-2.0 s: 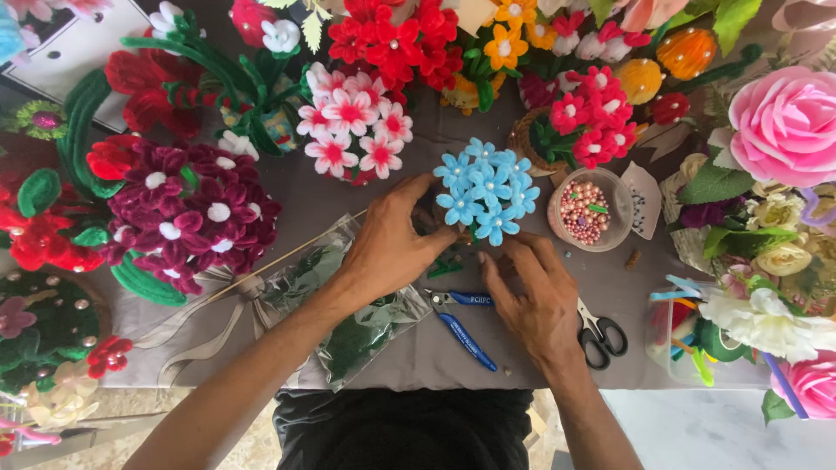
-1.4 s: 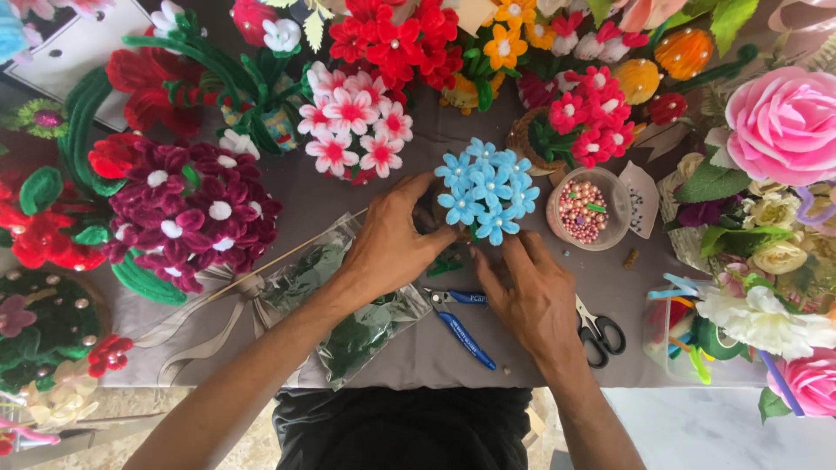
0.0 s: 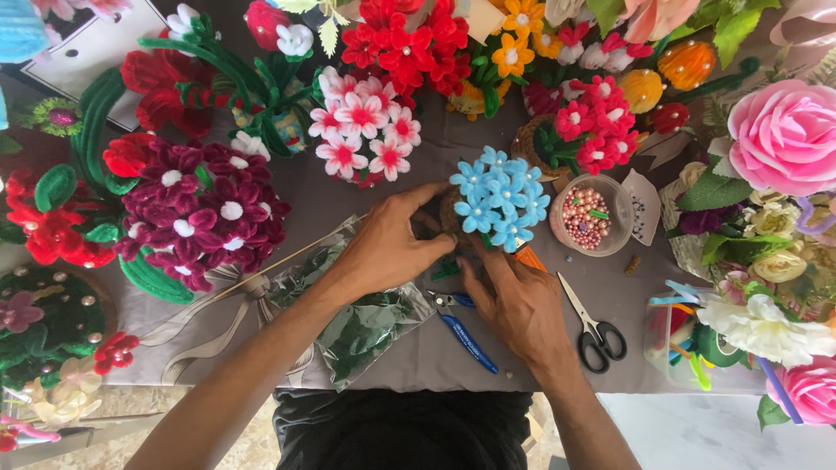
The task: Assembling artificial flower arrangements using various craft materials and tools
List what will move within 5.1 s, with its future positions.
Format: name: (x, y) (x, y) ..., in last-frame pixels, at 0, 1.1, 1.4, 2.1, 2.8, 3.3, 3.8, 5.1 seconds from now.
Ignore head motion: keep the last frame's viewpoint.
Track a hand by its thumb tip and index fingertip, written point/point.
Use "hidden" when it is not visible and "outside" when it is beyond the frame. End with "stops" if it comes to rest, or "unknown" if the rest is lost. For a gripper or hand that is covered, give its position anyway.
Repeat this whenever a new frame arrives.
small green leaf: hidden hidden hidden hidden (422, 249) (443, 269) (492, 280) hidden
left hand: (456, 238)/(457, 182) (462, 227)/(454, 189) (456, 224)/(456, 188) (438, 235)/(442, 180) (420, 260)/(424, 237) (446, 291)/(459, 258) (454, 258)/(443, 169) (471, 259)/(448, 181)
right hand: (468, 264)/(469, 238) (464, 258)/(465, 246) (467, 258)/(474, 253) (454, 271)/(453, 262) (447, 271)/(445, 254) (462, 275)/(461, 267) (511, 280)/(503, 284) (485, 252)/(488, 248)

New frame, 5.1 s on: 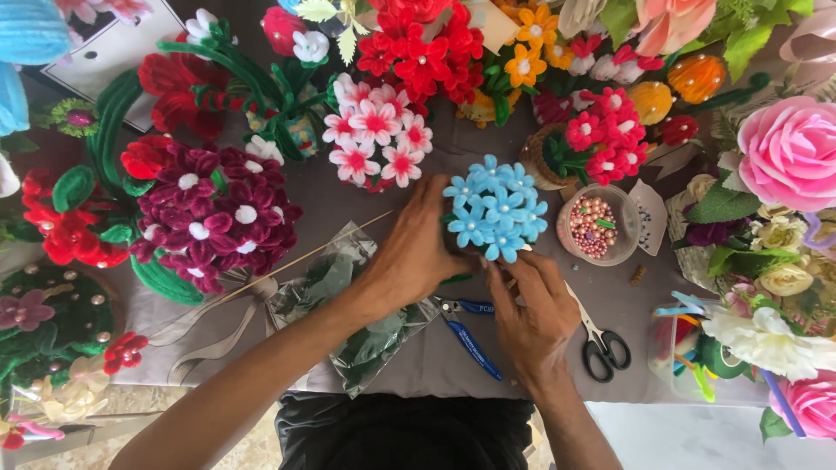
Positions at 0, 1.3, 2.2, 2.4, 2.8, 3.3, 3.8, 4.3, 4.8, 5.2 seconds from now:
left hand: (480, 267)/(459, 189) (455, 256)/(455, 249) (453, 251)/(456, 245) (457, 256)/(457, 246) (454, 251)/(452, 240) (452, 255)/(454, 247) (450, 251)/(453, 242) (454, 250)/(454, 252) (451, 246)/(451, 243) (450, 247)/(454, 245)
right hand: (494, 260)/(497, 256) (467, 271)/(471, 265) (472, 265)/(471, 265) (468, 268)/(470, 265) (469, 265)/(468, 263) (466, 265)/(466, 261) (471, 260)/(467, 259) (470, 259)/(468, 261) (476, 258)/(475, 258) (480, 263)/(482, 264)

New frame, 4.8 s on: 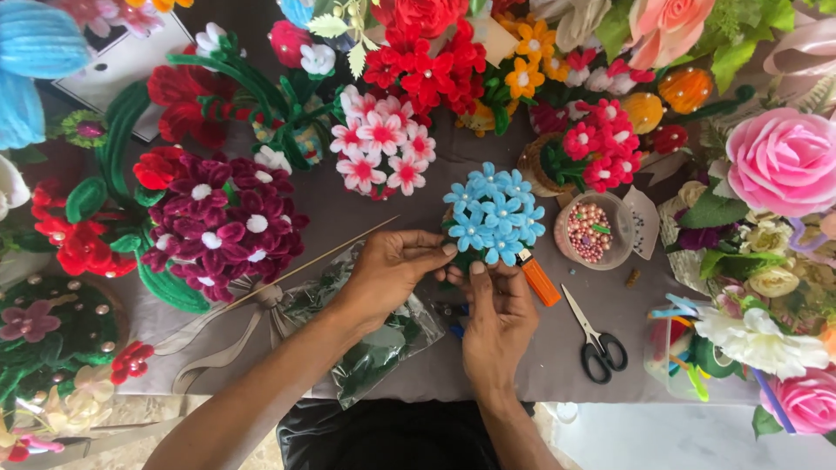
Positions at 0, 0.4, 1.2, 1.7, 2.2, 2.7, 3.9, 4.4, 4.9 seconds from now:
left hand: (455, 252)/(455, 249) (454, 253)/(457, 251) (458, 241)/(453, 231) (453, 242)/(458, 235) (450, 232)/(454, 219) (458, 234)/(459, 214) stops
right hand: (480, 265)/(479, 264) (483, 269)/(485, 270) (468, 262)/(474, 261) (477, 266)/(474, 259) (466, 257)/(468, 257) (482, 256)/(481, 256) (474, 261)/(471, 255) (461, 276)/(469, 272) (464, 278)/(475, 284)

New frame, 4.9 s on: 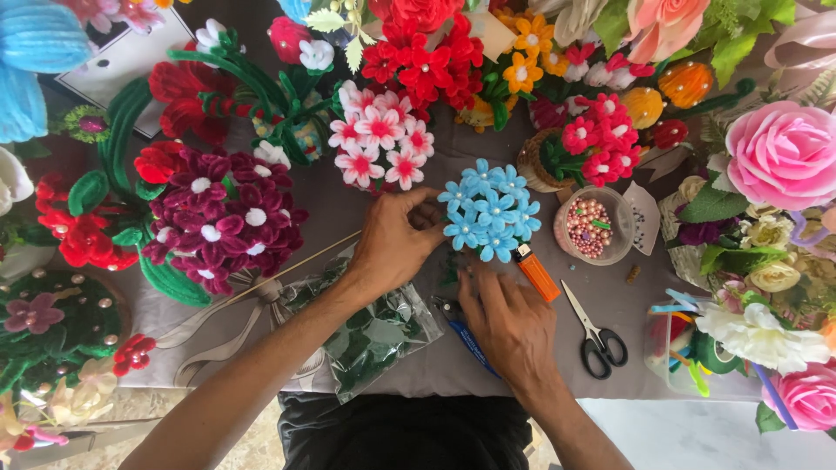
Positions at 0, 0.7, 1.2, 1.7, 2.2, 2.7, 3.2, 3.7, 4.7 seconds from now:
blue flower bouquet in a small brown pot: (489, 211) (489, 211) (490, 213) (489, 213) (537, 205) (557, 221) (550, 204) (546, 209) (525, 209)
left hand: (455, 223)/(458, 202) (456, 225)/(458, 202) (459, 225)/(459, 203) (456, 226)/(457, 208) (488, 236)/(479, 199) (507, 285)/(523, 202) (514, 266)/(519, 181) (509, 265)/(511, 182) (497, 267)/(504, 178)
right hand: (461, 270)/(473, 276) (472, 270)/(490, 270) (462, 263)/(472, 262) (443, 249)/(502, 217) (484, 247)/(512, 227) (523, 273)/(533, 224) (516, 291)/(533, 259) (503, 278)/(516, 252) (519, 282)/(533, 263)

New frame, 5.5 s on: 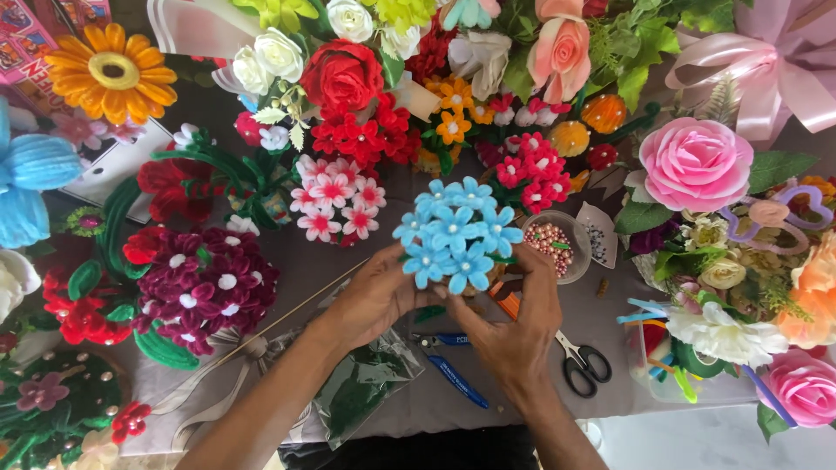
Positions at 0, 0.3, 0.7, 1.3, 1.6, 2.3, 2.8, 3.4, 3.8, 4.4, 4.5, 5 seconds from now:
blue flower bouquet in a small brown pot: (457, 239) (452, 241) (443, 245) (449, 246) (466, 247) (457, 232) (476, 230) (461, 231) (455, 227) (465, 232) (457, 233) (457, 231)
left hand: (420, 259)/(444, 248) (413, 260)/(417, 240) (423, 254)/(443, 258) (426, 255)/(445, 265) (434, 255)/(455, 244) (430, 242)/(426, 218) (431, 244)/(424, 233) (425, 258)/(423, 212) (420, 257)/(413, 212) (424, 250)/(413, 233) (417, 253)/(413, 235) (417, 252)/(410, 236)
right hand: (457, 285)/(509, 250) (460, 306)/(482, 277) (459, 306)/(496, 272) (462, 311)/(498, 263) (467, 301)/(487, 259) (453, 291)/(487, 236) (454, 283)/(476, 245) (444, 294)/(458, 269) (440, 303)/(467, 263) (445, 280)/(466, 239) (442, 281)/(462, 240) (430, 275)/(455, 244)

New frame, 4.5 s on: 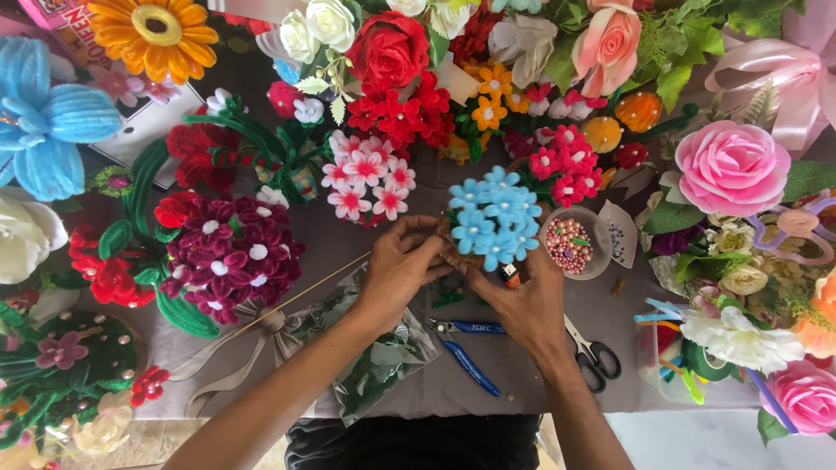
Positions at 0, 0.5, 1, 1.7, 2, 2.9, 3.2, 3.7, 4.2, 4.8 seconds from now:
clear plastic bag of green leaves: (367, 347) (367, 347) (367, 347) (384, 333) (386, 332) (396, 337) (396, 336) (397, 335) (392, 310) (378, 298)
left hand: (446, 239)/(440, 220) (446, 237)/(437, 222) (412, 338)/(390, 291) (397, 378)/(348, 283) (409, 376)/(350, 288) (419, 372)/(357, 293) (419, 370)/(356, 289) (420, 376)/(371, 294) (420, 396)/(402, 314) (410, 365)/(400, 333)
right hand: (468, 268)/(492, 229) (458, 261)/(485, 232) (459, 262)/(488, 223) (456, 316)/(451, 303) (430, 340)/(412, 324) (419, 333)/(420, 326) (427, 337)/(426, 331) (432, 343)/(438, 345) (418, 321)/(421, 325) (404, 321)/(419, 337)

